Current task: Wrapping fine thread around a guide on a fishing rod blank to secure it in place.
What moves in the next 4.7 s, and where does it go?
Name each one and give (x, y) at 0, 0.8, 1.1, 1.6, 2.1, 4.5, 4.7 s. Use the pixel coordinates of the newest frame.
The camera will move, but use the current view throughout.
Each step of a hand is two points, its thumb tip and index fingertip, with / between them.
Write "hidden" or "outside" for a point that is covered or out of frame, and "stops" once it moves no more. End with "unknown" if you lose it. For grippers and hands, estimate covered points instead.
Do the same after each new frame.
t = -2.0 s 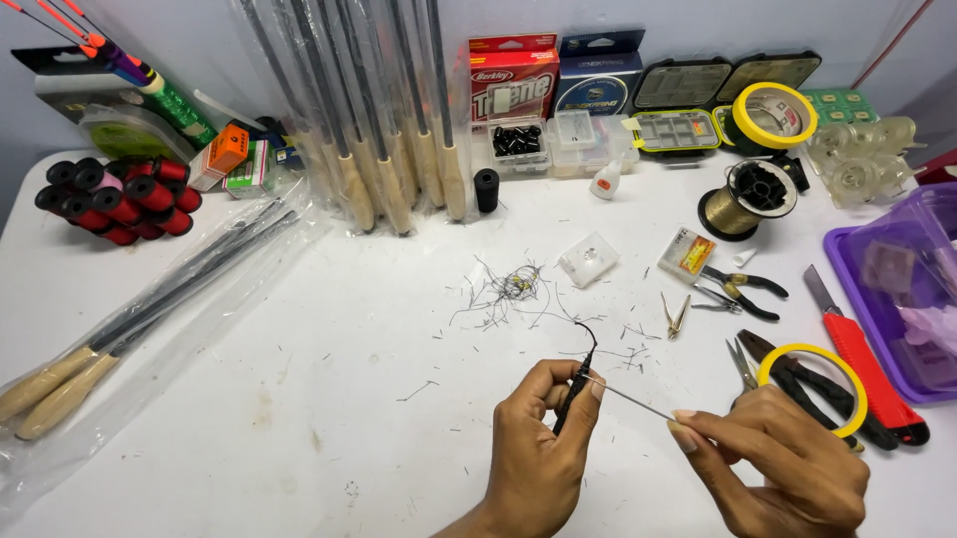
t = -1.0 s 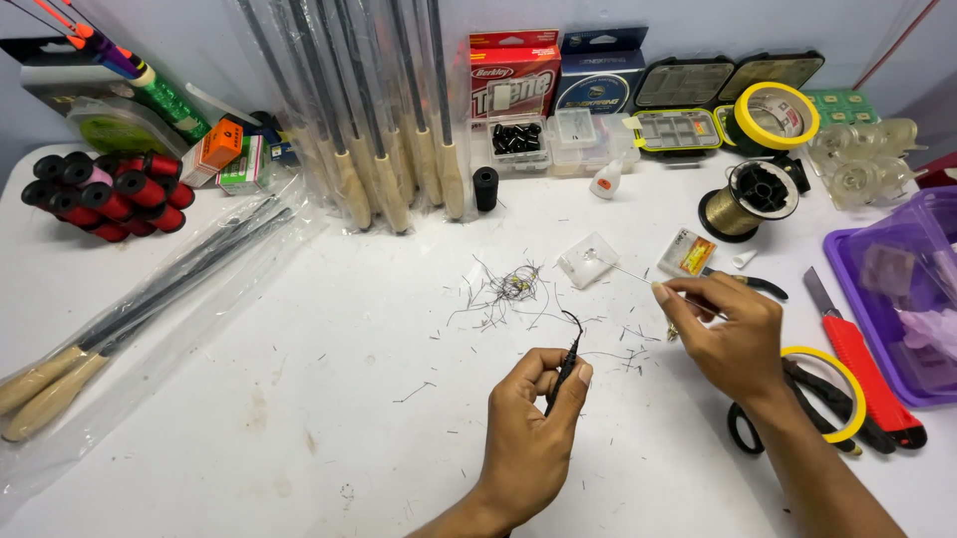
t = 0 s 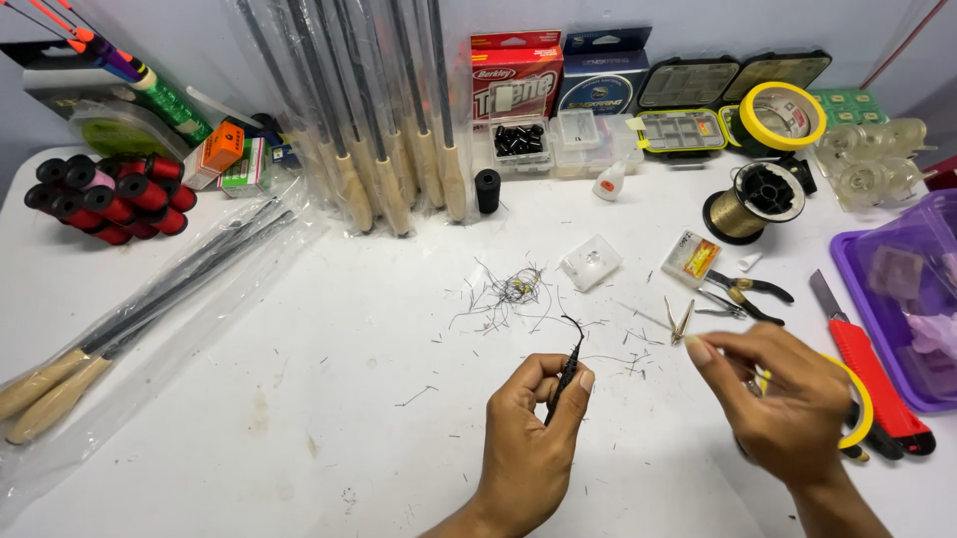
black fishing rod with wooden handle: (564, 381) (568, 394) (566, 392) (568, 390) (574, 393) (571, 480) (574, 485)
thin metal needle: (649, 318) (632, 403) (638, 393) (630, 267) (603, 284) (636, 358) (636, 358)
left hand: (586, 373)/(586, 389) (591, 383)/(594, 394) (590, 380)/(592, 394) (591, 381)/(592, 395) (599, 387)/(598, 399) (587, 503)/(574, 469) (585, 517)/(561, 475)
right hand: (696, 342)/(703, 345) (671, 421)/(689, 417) (688, 418)/(701, 412) (640, 300)/(644, 309) (610, 318)/(617, 316) unknown

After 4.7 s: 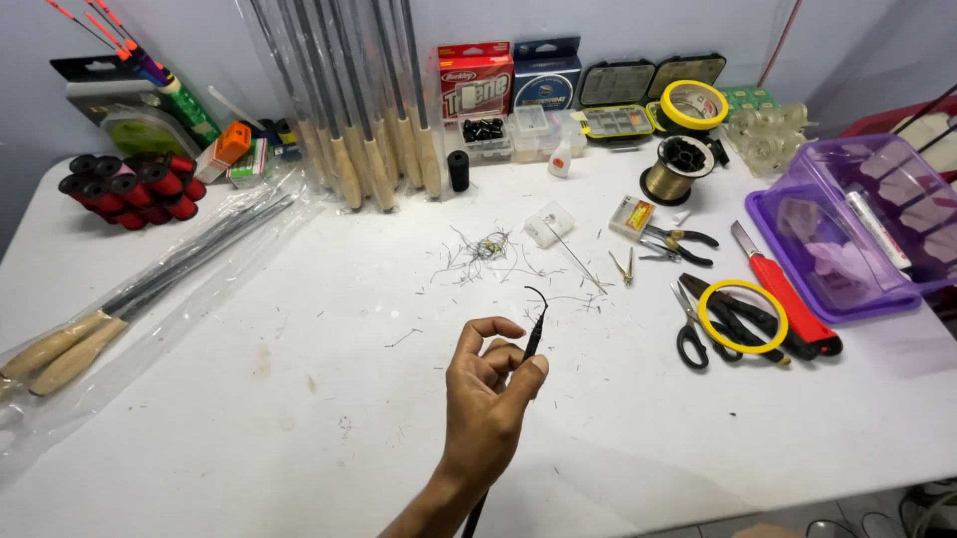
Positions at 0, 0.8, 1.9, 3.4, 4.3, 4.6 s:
black fishing rod with wooden handle: (531, 345) (529, 356) (524, 366) (531, 370) stops
metal nail clipper: (625, 271) (620, 272) (582, 328) (566, 376) stops
left hand: (540, 365)/(521, 342) (530, 371)/(519, 346) (544, 370)/(545, 368) (549, 384)/(555, 384) stops
right hand: outside (620, 266)/(634, 260) (587, 347)/(605, 295) (574, 409)/(601, 383) stops

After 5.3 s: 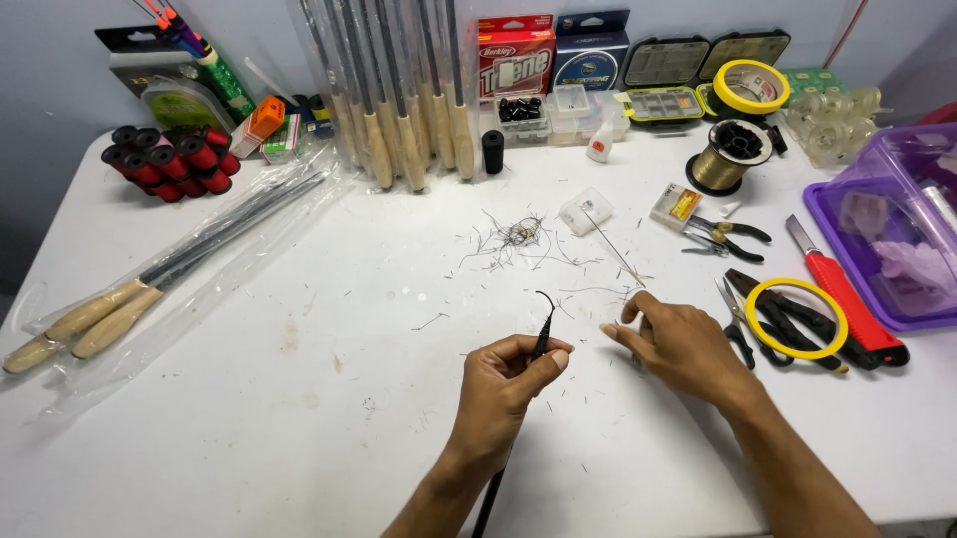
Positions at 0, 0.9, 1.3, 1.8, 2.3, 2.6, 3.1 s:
black fishing rod with wooden handle: (540, 345) (523, 356) (536, 364) (549, 373) (545, 378) (539, 392) (520, 387)
left hand: (564, 355)/(570, 355) (497, 338)/(527, 320) (488, 327)/(526, 324) (513, 318)/(547, 320) (556, 432)/(530, 405) (523, 480)/(517, 470) (447, 439)/(461, 424)
right hand: (608, 331)/(626, 332) (554, 302)/(555, 293) (568, 316)/(547, 315) (565, 332)/(560, 332) (561, 320)/(562, 327) (563, 318)/(556, 311) (601, 339)/(593, 334)

